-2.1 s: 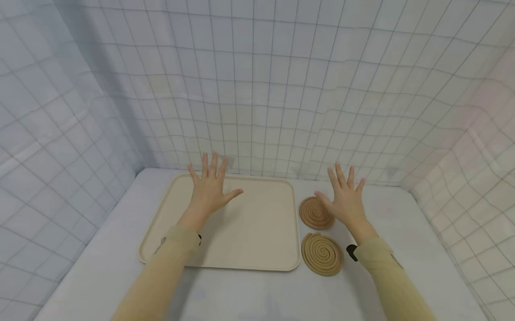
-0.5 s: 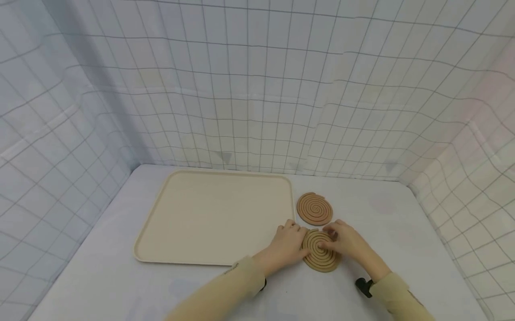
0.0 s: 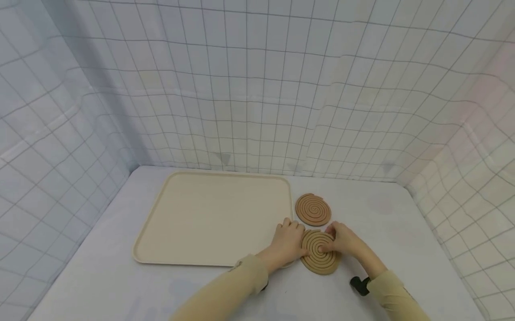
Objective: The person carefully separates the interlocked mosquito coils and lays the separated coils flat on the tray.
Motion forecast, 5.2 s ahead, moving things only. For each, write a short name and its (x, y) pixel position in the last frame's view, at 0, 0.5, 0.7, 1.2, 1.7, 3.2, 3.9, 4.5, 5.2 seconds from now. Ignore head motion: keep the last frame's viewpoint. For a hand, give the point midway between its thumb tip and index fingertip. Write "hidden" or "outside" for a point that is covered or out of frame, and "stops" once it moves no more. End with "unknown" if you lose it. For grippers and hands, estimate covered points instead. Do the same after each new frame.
tan spiral mosquito coil: (320, 251) (318, 243) (314, 237) (294, 226) (278, 226) (269, 233) (271, 236) (273, 242) (272, 245)
tan spiral mosquito coil: (320, 251) (318, 243) (314, 237) (294, 226) (279, 226) (271, 233) (273, 236) (274, 242) (273, 245)
left hand: (298, 242) (298, 236) (297, 230) (281, 218) (269, 223) (260, 228) (260, 231) (262, 235) (258, 231)
right hand: (314, 242) (311, 234) (307, 227) (290, 220) (286, 213) (274, 230) (272, 229) (269, 232) (265, 233)

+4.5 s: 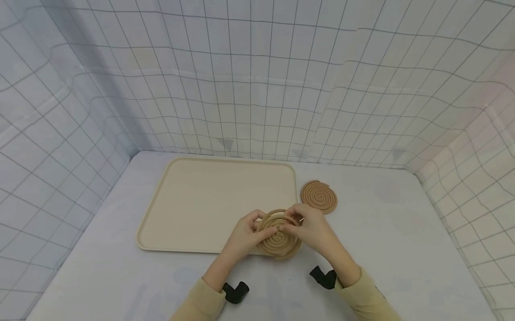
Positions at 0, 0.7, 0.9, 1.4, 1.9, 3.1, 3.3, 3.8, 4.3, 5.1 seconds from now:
tan spiral mosquito coil: (278, 234) (277, 237) (278, 243) (275, 229) (277, 243) (273, 240) (275, 240) (269, 247) (270, 248) (269, 239)
tan spiral mosquito coil: (280, 234) (279, 237) (280, 243) (277, 229) (279, 243) (276, 242) (277, 242) (271, 249) (273, 248) (271, 239)
left hand: (267, 226) (263, 222) (264, 225) (253, 216) (264, 227) (265, 231) (264, 234) (264, 227) (264, 236) (259, 234)
right hand: (274, 223) (270, 225) (266, 232) (273, 221) (271, 232) (279, 237) (281, 235) (275, 239) (274, 235) (274, 226)

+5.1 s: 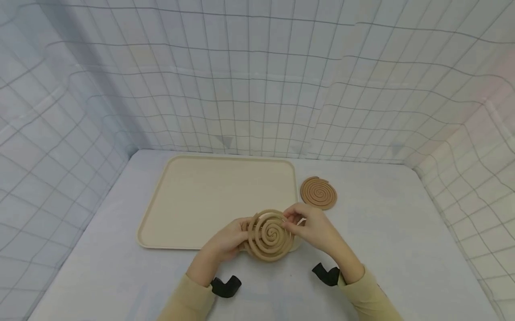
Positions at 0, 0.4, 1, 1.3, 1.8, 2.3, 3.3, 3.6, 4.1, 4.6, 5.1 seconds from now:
tan spiral mosquito coil: (269, 235) (270, 241) (270, 239) (271, 233) (275, 234) (274, 241) (281, 249) (274, 231) (276, 241) (267, 222) (259, 211)
tan spiral mosquito coil: (271, 235) (272, 241) (273, 239) (273, 233) (276, 234) (276, 241) (284, 249) (277, 231) (279, 241) (274, 229) (270, 214)
left hand: (259, 231) (257, 230) (255, 228) (255, 224) (258, 225) (259, 227) (263, 234) (255, 225) (261, 230) (252, 219) (248, 213)
right hand: (274, 223) (273, 226) (273, 225) (277, 226) (279, 227) (277, 232) (273, 230) (279, 229) (276, 229) (277, 223) (276, 212)

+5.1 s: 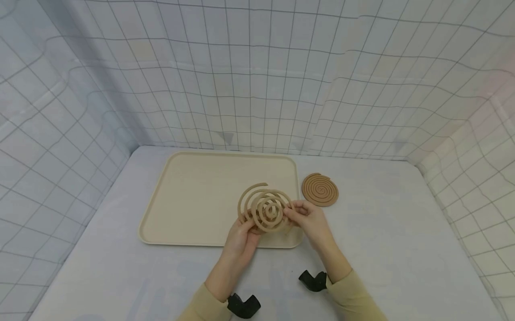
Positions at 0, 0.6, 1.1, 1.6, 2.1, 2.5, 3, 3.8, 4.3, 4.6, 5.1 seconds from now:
tan spiral mosquito coil: (260, 208) (245, 211) (228, 209) (230, 217) (229, 221) stops
tan spiral mosquito coil: (271, 210) (280, 201) (283, 206) (284, 213) (281, 222) (276, 224) (270, 223) (284, 220) stops
left hand: (249, 210) (235, 209) (214, 209) (214, 214) (212, 218) (210, 218) (208, 217) (218, 200) (290, 182) (301, 183) (307, 187)
right hand: (277, 209) (279, 205) (284, 207) (284, 211) (283, 215) (280, 216) (278, 218) (310, 196) (330, 186) (328, 190) (326, 192)

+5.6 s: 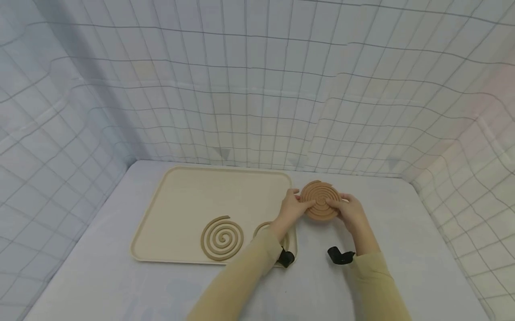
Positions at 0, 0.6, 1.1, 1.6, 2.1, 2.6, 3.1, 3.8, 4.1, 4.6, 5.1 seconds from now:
reddish-brown double mosquito coil: (319, 201) (300, 195) (279, 222) (266, 218) (263, 222) (269, 248) (259, 238) (266, 252) (262, 243) (269, 258) (265, 247)
left hand: (299, 195) (287, 191) (270, 217) (253, 210) (254, 214) (265, 239) (250, 227) (259, 243) (250, 233) (262, 246) (257, 238)
right hand: (322, 197) (300, 198) (289, 206) (278, 216) (272, 220) (271, 235) (271, 236) (266, 237) (268, 237) (266, 244) (267, 237)

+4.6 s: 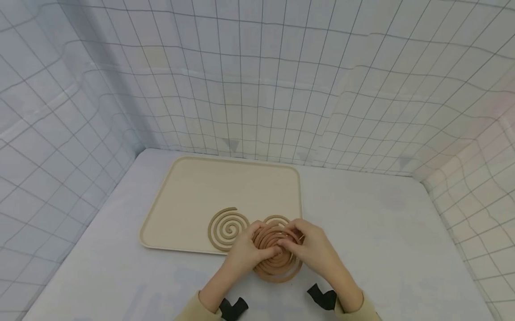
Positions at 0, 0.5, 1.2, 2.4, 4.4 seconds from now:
reddish-brown double mosquito coil: (278, 252) (273, 241) (273, 248) (273, 257) (275, 266)
right hand: (273, 239) (275, 232) (271, 236) (269, 243) (259, 252)

